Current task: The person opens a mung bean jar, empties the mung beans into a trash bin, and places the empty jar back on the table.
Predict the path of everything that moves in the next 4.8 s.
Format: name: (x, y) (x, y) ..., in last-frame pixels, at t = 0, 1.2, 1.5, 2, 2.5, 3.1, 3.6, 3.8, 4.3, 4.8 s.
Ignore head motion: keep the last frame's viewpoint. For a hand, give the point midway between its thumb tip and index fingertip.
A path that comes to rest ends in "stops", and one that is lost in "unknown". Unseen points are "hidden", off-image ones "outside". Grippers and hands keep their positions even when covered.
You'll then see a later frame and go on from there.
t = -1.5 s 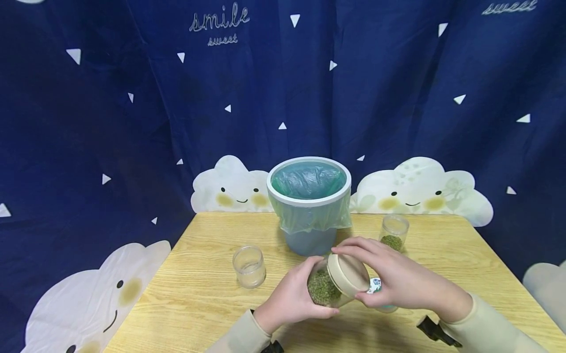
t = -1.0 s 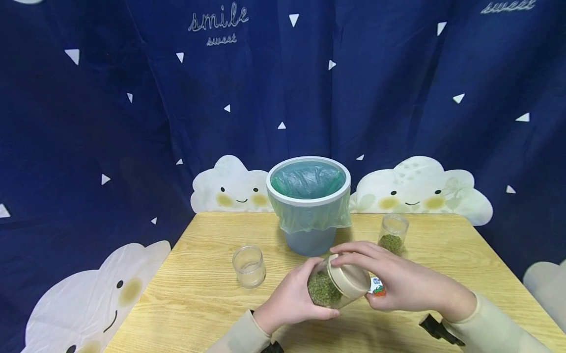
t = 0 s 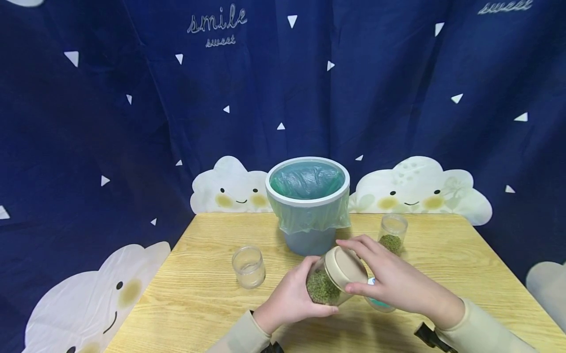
beige round jar lid: (347, 269) (348, 273) (350, 274) (351, 273) (350, 273) (357, 262) (375, 257) (381, 259) (400, 265) (415, 277)
right hand: (342, 264) (353, 275) (349, 276) (348, 270) (345, 273) (351, 259) (369, 255) (374, 258) (393, 263) (408, 275)

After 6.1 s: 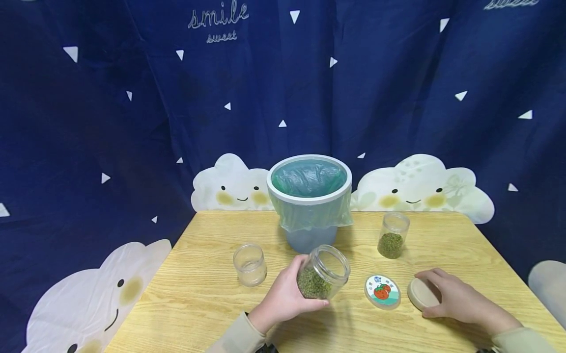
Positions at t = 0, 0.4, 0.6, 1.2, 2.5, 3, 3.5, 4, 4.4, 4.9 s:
right hand: (420, 295) (419, 297) (419, 295) (418, 287) (401, 222) (389, 207) (372, 197) (348, 194) (342, 197) (340, 197)

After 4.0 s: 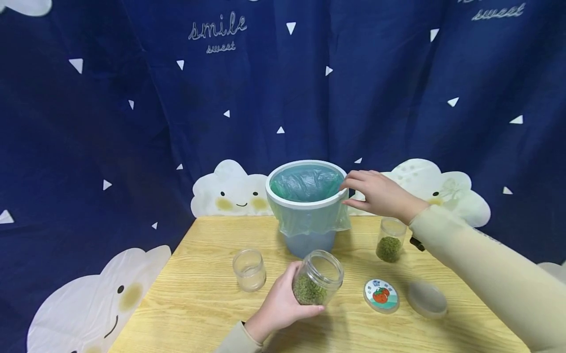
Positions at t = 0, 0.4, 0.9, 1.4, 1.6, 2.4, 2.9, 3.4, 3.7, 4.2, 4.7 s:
clear plastic mung bean jar: (317, 278) (315, 277) (315, 277) (313, 275) (310, 272) (284, 228) (270, 212) (263, 197) (261, 190) (262, 184) (264, 182)
left hand: (320, 285) (317, 283) (318, 283) (316, 282) (314, 278) (287, 234) (271, 218) (264, 200) (262, 193) (262, 186) (264, 186)

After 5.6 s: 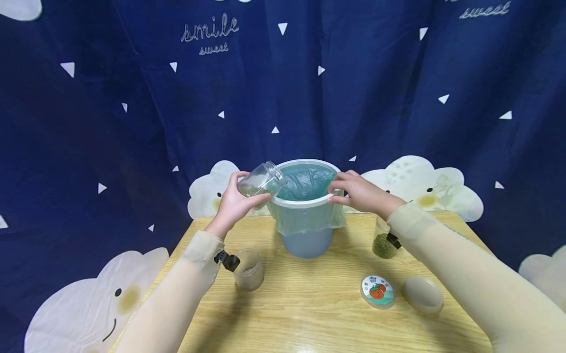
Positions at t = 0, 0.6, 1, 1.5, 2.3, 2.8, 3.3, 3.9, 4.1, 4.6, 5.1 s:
left hand: (260, 184) (260, 183) (261, 181) (260, 181) (260, 179) (262, 177) stops

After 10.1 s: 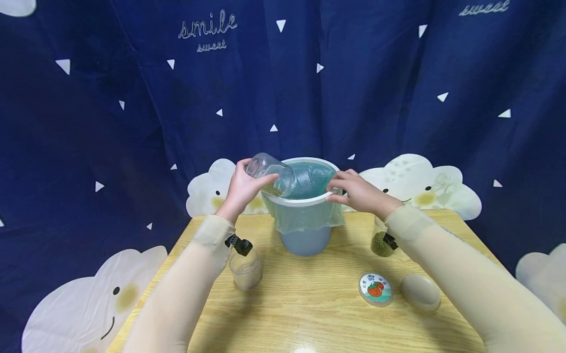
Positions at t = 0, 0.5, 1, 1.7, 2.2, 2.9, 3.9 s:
clear plastic mung bean jar: (272, 175) (273, 175) (275, 174) (278, 174) (281, 174) stops
left hand: (267, 167) (269, 167) (272, 165) (276, 163) (281, 164) (288, 166) (287, 163)

